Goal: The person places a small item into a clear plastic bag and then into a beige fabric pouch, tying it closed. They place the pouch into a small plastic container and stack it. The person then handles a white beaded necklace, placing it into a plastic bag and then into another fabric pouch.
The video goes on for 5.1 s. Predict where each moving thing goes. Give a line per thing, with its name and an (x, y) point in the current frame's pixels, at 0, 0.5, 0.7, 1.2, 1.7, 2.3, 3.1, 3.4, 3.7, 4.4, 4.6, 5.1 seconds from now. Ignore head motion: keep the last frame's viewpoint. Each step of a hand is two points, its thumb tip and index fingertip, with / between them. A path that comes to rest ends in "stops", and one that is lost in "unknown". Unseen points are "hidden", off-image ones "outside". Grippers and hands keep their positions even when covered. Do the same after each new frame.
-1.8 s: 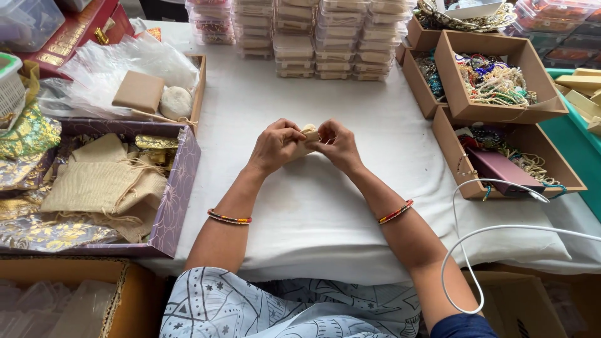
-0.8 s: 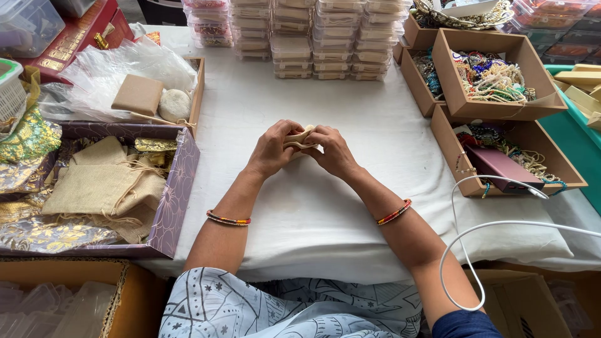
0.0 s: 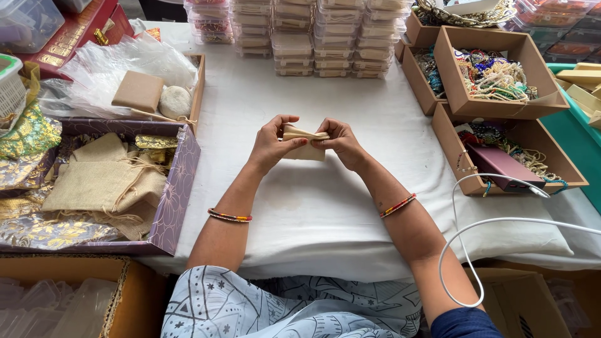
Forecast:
beige fabric pouch: (304, 146) (304, 145) (305, 142) (315, 127) (310, 131) (308, 135) (309, 139) (310, 140) (308, 140) (310, 148) (309, 153) (303, 149)
left hand: (307, 140)/(298, 121) (298, 129)/(298, 126) (297, 123)/(296, 113) (301, 129)/(295, 136) (303, 129)/(291, 122) (297, 136)/(297, 131) (303, 144)/(308, 122) (301, 148)/(313, 119) (295, 142)/(309, 120) (301, 142)/(304, 139) (297, 147)/(311, 144) (299, 130)/(293, 119)
right hand: (314, 142)/(320, 136) (312, 134)/(316, 134) (314, 131)/(318, 132) (329, 119)/(333, 123) (318, 128)/(324, 128) (314, 136)/(320, 131) (309, 143)/(314, 137) (308, 142)/(314, 137) (309, 144)/(314, 138) (319, 126)/(314, 113) (317, 128)/(312, 113) (306, 134)/(308, 138)

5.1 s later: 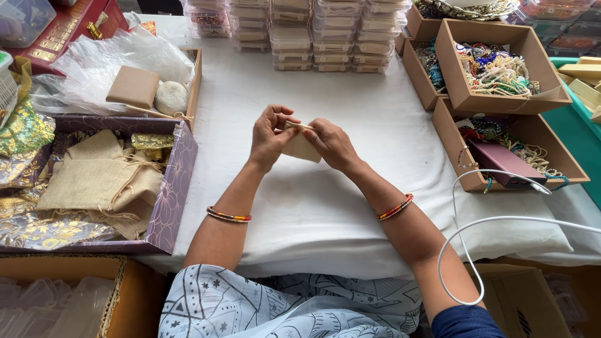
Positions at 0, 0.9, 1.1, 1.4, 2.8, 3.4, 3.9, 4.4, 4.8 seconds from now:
beige fabric pouch: (301, 145) (305, 154) (306, 154) (307, 156) (311, 130) (308, 138) (308, 139) (308, 135) (321, 123)
small clear plastic container with red sticker: hidden hidden hidden hidden hidden hidden hidden (116, 159) (284, 117)
left hand: (297, 125)/(292, 114) (305, 126)/(298, 141) (305, 126)/(297, 141) (307, 128)/(295, 137) (303, 147)/(281, 111) unknown
right hand: (305, 129)/(306, 134) (299, 139)/(299, 140) (296, 144)/(298, 143) (299, 144)/(299, 144) (326, 118)/(316, 121) (316, 122)/(312, 131) (316, 126)/(312, 131) (316, 120)/(310, 125) (334, 111)/(336, 101)

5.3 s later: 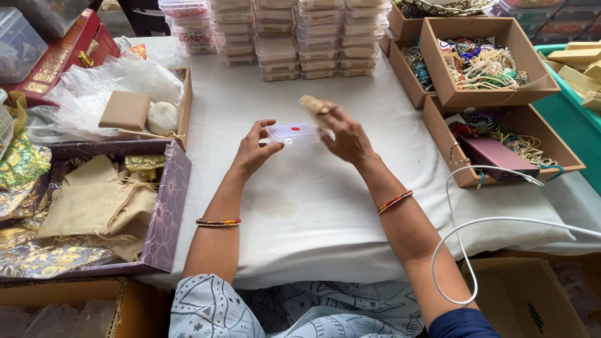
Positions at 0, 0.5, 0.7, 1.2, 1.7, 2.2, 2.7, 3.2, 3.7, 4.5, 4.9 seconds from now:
beige fabric pouch: (315, 106) (336, 93) (297, 125) (300, 155) (302, 156) (304, 159) (303, 161) (303, 161) hidden hidden hidden
small clear plastic container with red sticker: (292, 132) (303, 144) (301, 148) (303, 150) (305, 151) (304, 152) (302, 155) (302, 161) (293, 152) (272, 38) (267, 35)
left hand: (284, 146)/(273, 122) (285, 169)/(285, 124) (284, 173)/(283, 121) (289, 148)/(287, 143) (290, 151)/(284, 145) (291, 151)/(290, 149) (294, 156)/(289, 122) (294, 187)/(296, 159) (300, 161)/(290, 140) (277, 127)/(265, 122) (275, 130)/(268, 127)
right hand: (323, 126)/(321, 114) (332, 113)/(333, 103) (316, 130)/(308, 120) (303, 144)/(303, 136) (307, 148)/(310, 149) (313, 148)/(314, 150) (306, 150)/(308, 108) (318, 178)/(308, 160) (307, 167)/(302, 145) (285, 45)/(284, 39) (286, 40)/(285, 39)

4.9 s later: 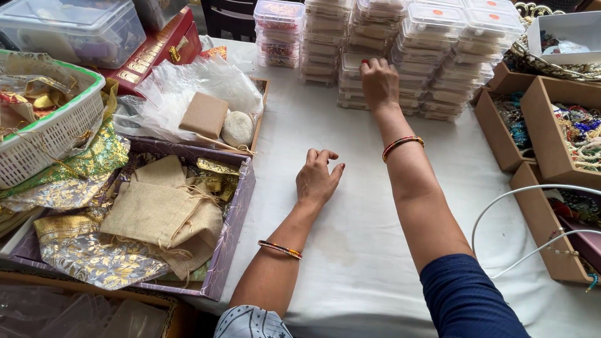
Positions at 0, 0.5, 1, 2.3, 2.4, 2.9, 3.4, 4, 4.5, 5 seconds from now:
small clear plastic container with red sticker: (355, 65) (380, 70) stops
white beaded necklace: hidden hidden hidden (392, 196) (361, 196) (354, 190) (366, 189) (354, 185) (369, 174) (371, 164)
left hand: (343, 165)/(335, 159) (343, 164)/(335, 160) (339, 162)/(332, 159) (329, 156)/(325, 152) (329, 154)/(325, 151) (341, 191)/(334, 177) (343, 189)/(340, 181) (362, 176)/(355, 174) (351, 164)/(351, 157) (340, 143)/(347, 146)
right hand: (368, 71)/(367, 70) (438, 100)/(446, 94) outside (459, 130)/(463, 96) (419, 147)/(417, 127) (373, 199)/(374, 194) (412, 167)/(411, 163) (362, 194)/(364, 186) (413, 172)/(421, 161) (406, 162)/(401, 162)

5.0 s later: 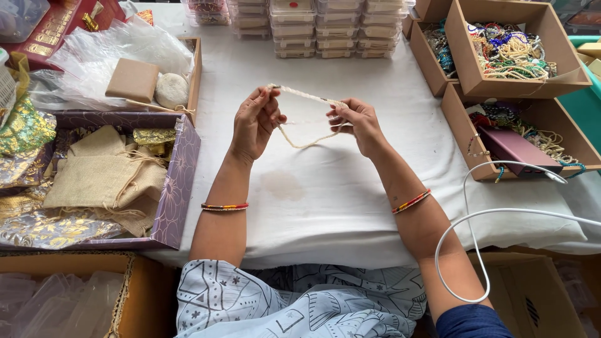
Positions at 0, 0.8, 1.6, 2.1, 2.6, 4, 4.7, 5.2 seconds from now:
white beaded necklace: (308, 115) (308, 136) (312, 137) (312, 136) (316, 137) (314, 136) (307, 124) (314, 142)
left hand: (266, 93)/(274, 96) (307, 125)/(306, 132) (313, 126)/(310, 124) (313, 127)/(309, 125) (314, 124)/(310, 124) (313, 119)/(310, 126) (281, 100)/(286, 96) (318, 137)/(314, 131)
right hand: (341, 107)/(336, 108) (314, 131)/(314, 125) (318, 126)/(316, 123) (318, 124)/(318, 129) (316, 125)/(319, 123) (319, 121)/(319, 119) (344, 107)/(341, 98) (315, 136)/(312, 128)

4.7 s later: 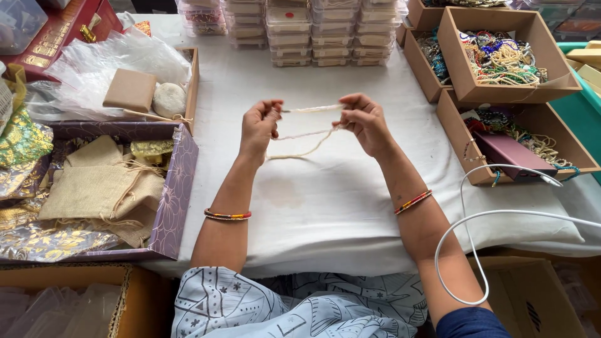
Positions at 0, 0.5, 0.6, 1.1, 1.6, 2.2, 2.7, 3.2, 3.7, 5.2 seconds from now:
white beaded necklace: (305, 131) (312, 148) (301, 151) (306, 127) (314, 139) (305, 133) (312, 115) (305, 133) (311, 133) (307, 140)
left hand: (279, 107)/(284, 103) (316, 143)/(312, 137) (312, 136)/(307, 141) (281, 109)/(283, 120) (307, 137)/(312, 125) (290, 122)/(287, 95) (281, 103)/(286, 109) (279, 105)/(283, 109) (307, 130)/(295, 135) (306, 126)/(302, 134)
right hand: (341, 113)/(338, 105) (313, 142)/(309, 134) (315, 138)/(314, 127) (337, 111)/(333, 113) (314, 136)/(314, 129) (320, 117)/(318, 118) (347, 102)/(346, 99) (332, 121)/(335, 105) (319, 119)/(316, 123) (307, 139)/(304, 113)

